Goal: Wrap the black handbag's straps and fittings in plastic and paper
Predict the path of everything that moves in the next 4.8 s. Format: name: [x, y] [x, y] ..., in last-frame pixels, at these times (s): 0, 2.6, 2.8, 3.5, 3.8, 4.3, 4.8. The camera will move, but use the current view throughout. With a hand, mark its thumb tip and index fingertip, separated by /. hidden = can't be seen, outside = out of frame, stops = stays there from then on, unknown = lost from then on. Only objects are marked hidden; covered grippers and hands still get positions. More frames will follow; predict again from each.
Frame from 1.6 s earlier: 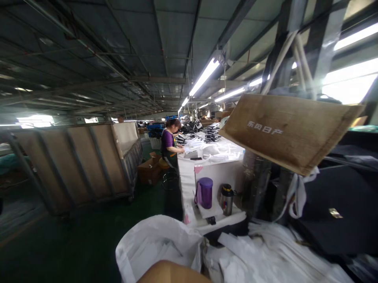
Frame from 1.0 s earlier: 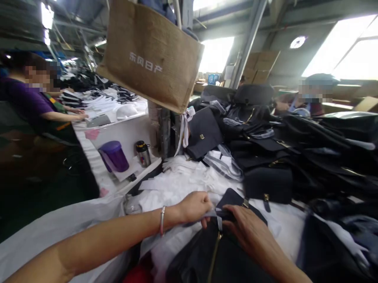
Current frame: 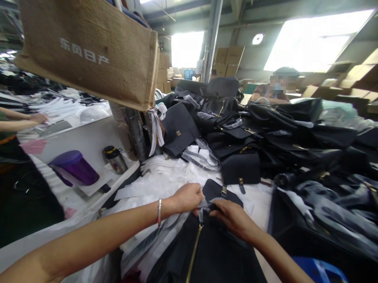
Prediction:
black handbag with gold zipper: [210, 248] [225, 200] [220, 246] [207, 254] [209, 251] [214, 249] [214, 253]
plastic-wrapped shoulder strap: [165, 240] hidden [184, 226] [152, 251] [165, 185] [202, 162] [199, 164]
right hand: [214, 212]/[215, 214] [209, 214]/[209, 206] [220, 209]/[218, 207] [221, 203]/[220, 207] [221, 207]/[220, 208] [238, 212]/[235, 213] [237, 210]/[234, 211]

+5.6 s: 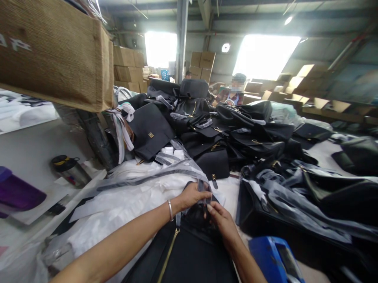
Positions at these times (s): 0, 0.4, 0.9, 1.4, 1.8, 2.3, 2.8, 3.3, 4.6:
black handbag with gold zipper: [187, 250] [185, 250] [184, 251] [184, 252] [183, 255] [182, 256] [180, 257] [178, 261] [180, 263]
plastic-wrapped shoulder strap: [171, 170] [173, 172] [170, 172] [171, 175] [171, 176] [170, 178] [170, 180] [168, 179] [166, 177]
left hand: [214, 196]/[211, 194] [214, 198]/[210, 200] [205, 202]/[209, 202] [204, 210]/[205, 211] [204, 212]/[205, 214] [203, 218]/[205, 220] [202, 224]/[200, 227] [204, 231]/[201, 230] [196, 232]/[199, 232]
right hand: [209, 205]/[207, 212] [210, 206]/[212, 202] [207, 214]/[209, 220] [208, 213]/[208, 216] [207, 223]/[210, 229] [206, 227]/[208, 229] [206, 230]/[208, 232] [207, 232]/[207, 234] [208, 224]/[208, 221]

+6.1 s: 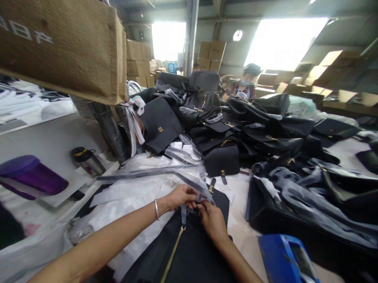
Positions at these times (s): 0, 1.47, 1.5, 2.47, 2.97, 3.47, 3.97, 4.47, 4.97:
black handbag with gold zipper: [189, 248] [189, 235] [189, 234] [189, 232] [188, 232] [189, 234] [189, 237] [189, 248] [190, 251]
plastic-wrapped shoulder strap: [177, 173] [176, 171] [176, 170] [190, 158] [185, 157] [191, 142] [190, 152] [183, 162] [187, 165]
left hand: [201, 199]/[199, 201] [194, 205]/[194, 206] [194, 204]/[194, 204] unknown
right hand: [202, 205]/[198, 209] [199, 205]/[198, 208] [199, 205]/[198, 208] [202, 215]/[199, 217] [202, 214]/[200, 218] [202, 217]/[197, 218] [204, 221]/[198, 223] [200, 214]/[197, 217] [201, 212]/[200, 217]

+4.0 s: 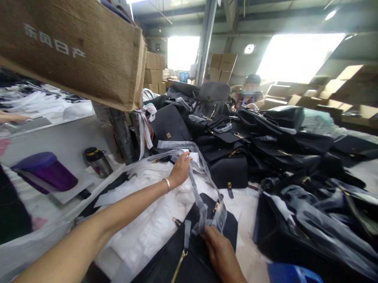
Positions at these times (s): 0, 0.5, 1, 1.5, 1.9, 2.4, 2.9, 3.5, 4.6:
black handbag with gold zipper: [190, 253] [190, 267] [190, 270] [190, 270] [190, 271] [190, 272] [190, 271] [190, 268] [191, 260]
plastic-wrapped shoulder strap: [196, 161] [189, 171] [193, 175] [193, 184] [193, 190] [196, 192] [195, 195] stops
left hand: [188, 167]/[194, 164] [210, 202]/[209, 208] [203, 200]/[206, 199] [205, 216]/[204, 217] [202, 226]/[203, 226] [201, 228]/[201, 225] [205, 226]/[205, 225] [202, 227]/[204, 228] [198, 208]/[199, 209]
right hand: [208, 238]/[201, 239] [204, 229]/[200, 232] [204, 226]/[204, 232] [205, 229]/[204, 232] [206, 229]/[204, 229] [208, 226]/[204, 229] [209, 231]/[205, 235] [208, 235]/[203, 233] [213, 231]/[208, 233]

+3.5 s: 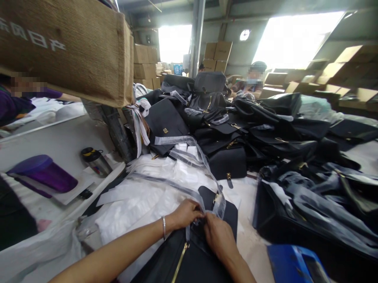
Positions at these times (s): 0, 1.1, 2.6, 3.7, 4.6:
black handbag with gold zipper: [194, 255] [194, 248] [195, 237] [195, 246] [196, 250]
plastic-wrapped shoulder strap: [194, 190] [195, 190] [191, 187] [207, 177] [206, 179]
left hand: [203, 217]/[205, 217] [199, 200]/[200, 201] [202, 196]/[204, 203] [211, 167]/[216, 176] [223, 187]/[218, 195]
right hand: [210, 224]/[205, 222] [214, 220]/[210, 222] [213, 224]/[210, 216] [214, 222]/[214, 211] [220, 225]/[215, 223]

